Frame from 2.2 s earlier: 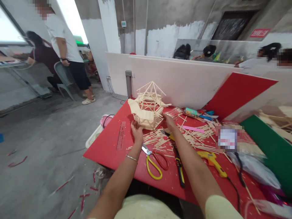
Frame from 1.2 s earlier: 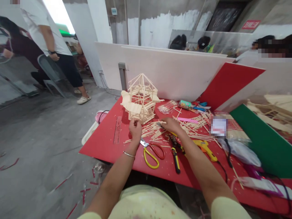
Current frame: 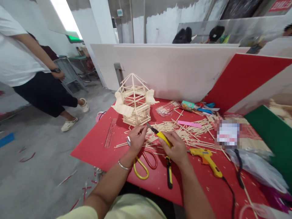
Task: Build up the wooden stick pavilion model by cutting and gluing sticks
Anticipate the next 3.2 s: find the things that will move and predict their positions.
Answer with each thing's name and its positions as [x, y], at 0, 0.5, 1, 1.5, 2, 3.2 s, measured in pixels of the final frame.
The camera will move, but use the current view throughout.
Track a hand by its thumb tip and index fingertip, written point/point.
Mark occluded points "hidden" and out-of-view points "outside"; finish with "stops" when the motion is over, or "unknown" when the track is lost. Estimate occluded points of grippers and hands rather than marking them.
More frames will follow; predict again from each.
yellow utility knife: [162, 136] [160, 137] [160, 137] [160, 136] [169, 128] [168, 131]
short wooden stick: [144, 127] [142, 127] [142, 127] [142, 127] [145, 129] [154, 133]
left hand: [146, 127]/[147, 128] [144, 128]/[145, 128] [144, 129]/[144, 128] [144, 129]/[144, 128] [146, 130]/[148, 127] [153, 134]/[155, 135]
right hand: [161, 141]/[161, 132] [160, 141]/[160, 133] [160, 141]/[160, 132] [161, 140]/[161, 132] [171, 133]/[172, 129] [157, 135]/[156, 133]

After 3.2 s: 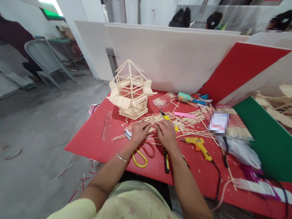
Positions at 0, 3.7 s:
left hand: [152, 125]/[153, 126] [135, 119]/[140, 123]
right hand: [155, 126]/[154, 124] [138, 115]/[138, 117]

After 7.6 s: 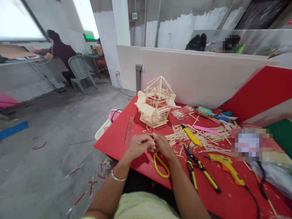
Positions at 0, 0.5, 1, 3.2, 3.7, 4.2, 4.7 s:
small bunch of cut wooden sticks: [154, 139] [159, 138] [155, 138] [161, 138] [161, 138] [161, 138] hidden
thin wooden stick: hidden hidden hidden [153, 115] [156, 123] [167, 157] [155, 141]
left hand: [151, 138]/[153, 143] [156, 141]/[154, 141] [150, 133]/[151, 138] [155, 116]/[153, 117] [159, 125]/[157, 129] [169, 163]/[163, 167] [168, 147]/[167, 151]
right hand: [153, 135]/[146, 139] [156, 140]/[154, 132] [162, 137]/[162, 145] [169, 118]/[169, 114] [170, 118]/[169, 113] unknown

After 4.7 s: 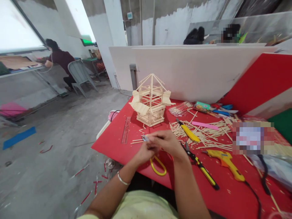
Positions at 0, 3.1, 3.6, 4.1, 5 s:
thin wooden stick: [148, 139] hidden hidden hidden [157, 123]
right hand: [150, 142]/[147, 140] [165, 117]/[164, 114] [165, 117]/[167, 111] stops

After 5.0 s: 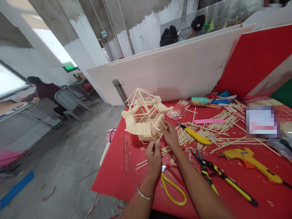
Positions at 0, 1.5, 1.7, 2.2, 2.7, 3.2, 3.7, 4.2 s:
scissors with yellow and red handles: [172, 182] [172, 182] [172, 182] [168, 183] [170, 182] [180, 168] [180, 165] [180, 168]
thin wooden stick: [156, 139] hidden [161, 137] [163, 142] [158, 142] hidden hidden hidden
right hand: [164, 127]/[163, 120] [169, 150]/[165, 143] [172, 165]/[167, 155] [179, 187]/[168, 169] [178, 186]/[173, 165] [185, 176]/[184, 161] [182, 172]/[184, 159] [180, 176]/[181, 169]

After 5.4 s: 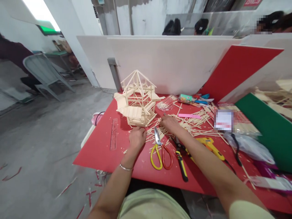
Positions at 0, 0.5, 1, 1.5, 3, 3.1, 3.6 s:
thin wooden stick: hidden hidden hidden hidden [141, 136] [143, 134] [143, 118]
left hand: [146, 131]/[145, 133] [143, 129]/[145, 128] [140, 130]/[140, 131] [134, 132]/[136, 133] [139, 138]/[138, 138] [140, 135]/[140, 134] [139, 118]/[142, 120]
right hand: [162, 124]/[162, 126] [162, 122]/[162, 123] [162, 121]/[161, 122] [155, 147]/[153, 148] [146, 136]/[145, 136] [146, 135]/[145, 134] [144, 119]/[143, 120]

